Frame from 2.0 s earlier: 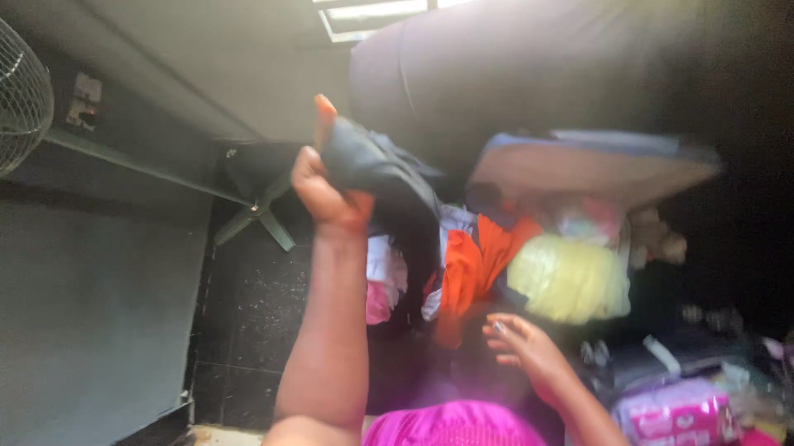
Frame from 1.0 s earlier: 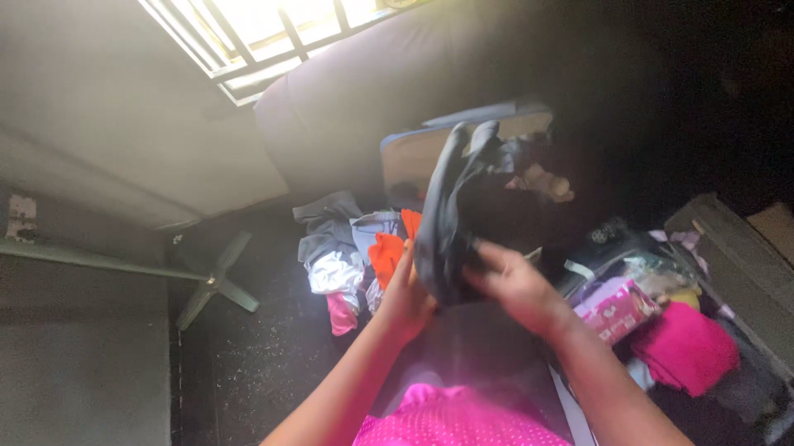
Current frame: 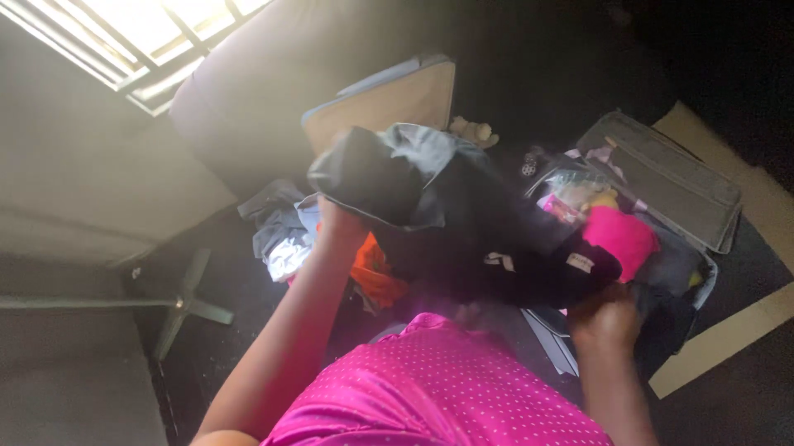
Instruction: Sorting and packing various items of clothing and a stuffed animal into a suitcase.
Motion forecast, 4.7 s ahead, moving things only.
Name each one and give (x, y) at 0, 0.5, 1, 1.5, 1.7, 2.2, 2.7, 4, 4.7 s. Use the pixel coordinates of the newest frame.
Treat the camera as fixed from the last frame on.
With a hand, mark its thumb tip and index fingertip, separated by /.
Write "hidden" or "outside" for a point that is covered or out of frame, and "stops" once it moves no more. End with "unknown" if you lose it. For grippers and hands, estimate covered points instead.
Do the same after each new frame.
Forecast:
black printed T-shirt: (465, 223) (385, 220) (410, 247) (375, 255) (376, 261) (408, 268) (406, 236) (453, 246) (475, 231)
left hand: (342, 159)/(356, 150) (205, 168)/(223, 139) (387, 264)/(388, 216) (333, 239)/(326, 243) (328, 252)/(314, 250) (275, 279)/(268, 250) (234, 244)/(255, 220) (330, 220)/(340, 218) (287, 204)/(292, 176)
right hand: (616, 272)/(610, 248) (600, 237)/(586, 209) (392, 271)/(378, 276) (439, 285)/(425, 243) (441, 264)/(432, 244) (524, 229)/(510, 218) (590, 178)/(567, 162) (575, 226)/(580, 210) (676, 251)/(695, 240)

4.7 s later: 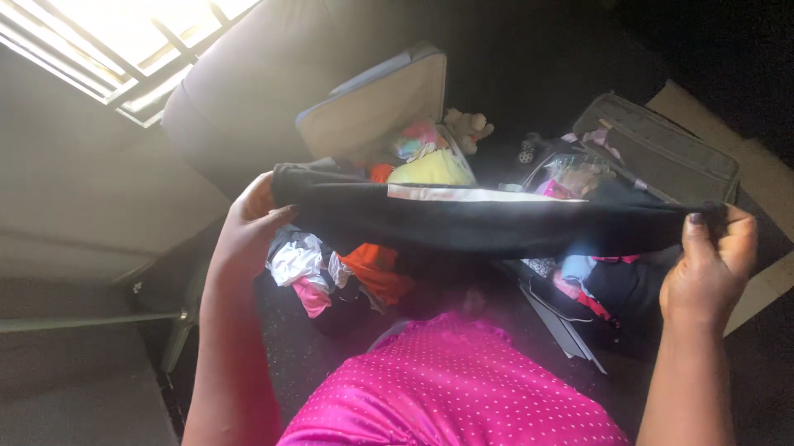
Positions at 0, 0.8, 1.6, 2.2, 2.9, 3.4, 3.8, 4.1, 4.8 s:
black printed T-shirt: (484, 221) (455, 254) (437, 254) (526, 205) (585, 254) (669, 244) (663, 242) (677, 244) (677, 244)
left hand: (294, 206)/(296, 178) (185, 175)/(183, 155) (425, 192)/(434, 206) (503, 226)/(517, 213) (581, 266)/(588, 240) (609, 219)/(610, 221) (576, 236)/(582, 231) (551, 216)/(549, 214) (351, 264)/(348, 266)
right hand: (684, 226)/(704, 214) (485, 142)/(498, 117) (479, 279)/(485, 243) (556, 241)/(546, 224) (623, 276)/(594, 261) (686, 252)/(704, 268) (626, 236)/(652, 228) (605, 221)/(631, 203) (412, 206)/(410, 203)

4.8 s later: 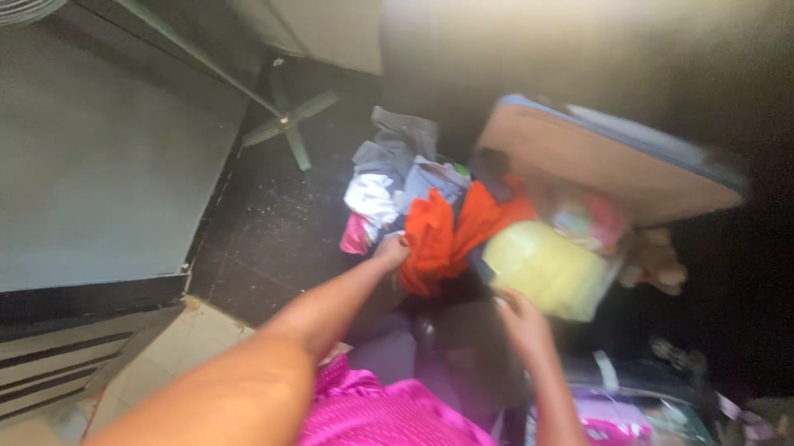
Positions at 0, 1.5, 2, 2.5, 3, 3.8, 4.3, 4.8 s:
orange garment: (453, 233) (455, 228) (447, 217) (420, 132) (437, 236) (466, 312) (379, 202) (421, 328)
left hand: (409, 249)/(406, 246) (418, 258)/(430, 235) (407, 156)/(416, 158) (273, 65)/(367, 44) (300, 211)/(320, 275) (341, 116)/(380, 108) (190, 59)/(264, 102) (392, 422)/(385, 428)
right hand: (501, 302)/(505, 291) (449, 310)/(452, 306) (468, 320)/(468, 315) (451, 300)/(450, 291) (407, 236)/(442, 217) (348, 250)/(362, 225) (408, 283)/(413, 259) (450, 331)/(452, 303)

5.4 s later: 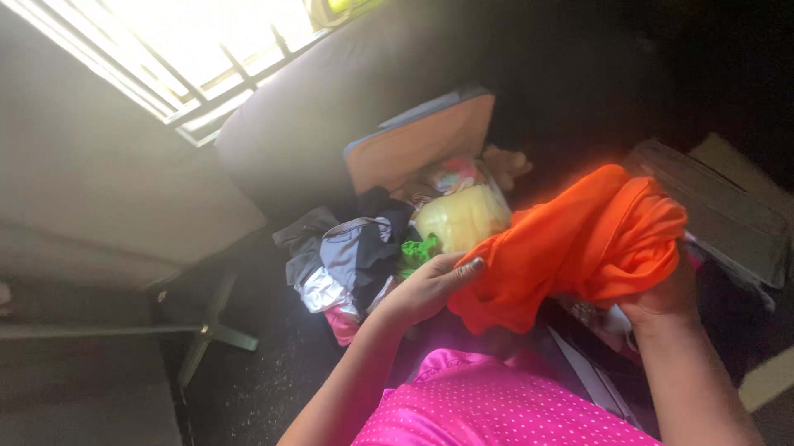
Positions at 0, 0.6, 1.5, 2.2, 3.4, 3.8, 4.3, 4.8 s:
orange garment: (577, 245) (649, 271) (490, 279) (561, 300) (561, 279) (531, 279) (534, 274) (545, 288)
left hand: (477, 264)/(501, 263) (515, 251)/(524, 238) (514, 316)/(517, 313) (469, 246)/(449, 240) (477, 269)/(503, 223) (510, 259)/(501, 261) (532, 280)/(525, 243) (535, 255)/(528, 233)
right hand: (634, 208)/(604, 190) outside/(751, 221) (571, 327)/(596, 273) (675, 256)/(684, 263) (641, 250)/(652, 246) (545, 286)/(550, 265) (559, 293)/(539, 264) (561, 261)/(570, 243)

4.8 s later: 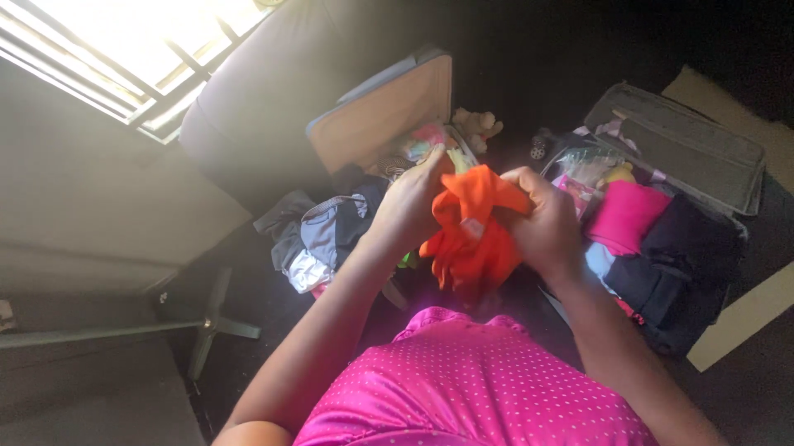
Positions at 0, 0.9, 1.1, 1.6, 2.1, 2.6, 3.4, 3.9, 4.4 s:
orange garment: (475, 233) (477, 230) (497, 233) (483, 248) (526, 238) (507, 208) (594, 286) (589, 269) (573, 251)
left hand: (464, 202)/(454, 182) (408, 240)/(414, 214) (457, 283)/(459, 265) (432, 206)/(448, 201) (434, 202)/(444, 194) (491, 216)/(494, 193) (554, 234)/(542, 219) (592, 235)/(598, 233) (575, 240)/(570, 245)
right hand: (487, 204)/(495, 187) (498, 200)/(499, 175) (514, 181)/(508, 179) (521, 225)/(503, 208) (559, 206)/(568, 189) (553, 239)/(542, 225) (637, 273)/(632, 254) (612, 270)/(625, 246) (570, 248)/(605, 234)

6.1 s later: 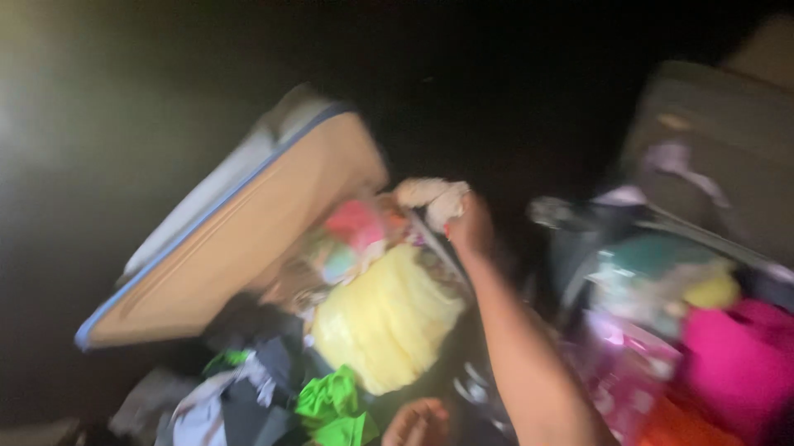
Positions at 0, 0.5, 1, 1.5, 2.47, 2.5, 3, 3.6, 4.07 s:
cream stuffed animal: (437, 201) outside outside outside outside outside outside hidden hidden
yellow plush toy: (710, 289) (723, 293) (739, 299) (755, 305) outside outside (786, 357) hidden hidden
right hand: (452, 221)/(461, 203) outside outside outside (710, 404)/(746, 373) (707, 400)/(742, 370) (600, 441)/(617, 412) outside outside

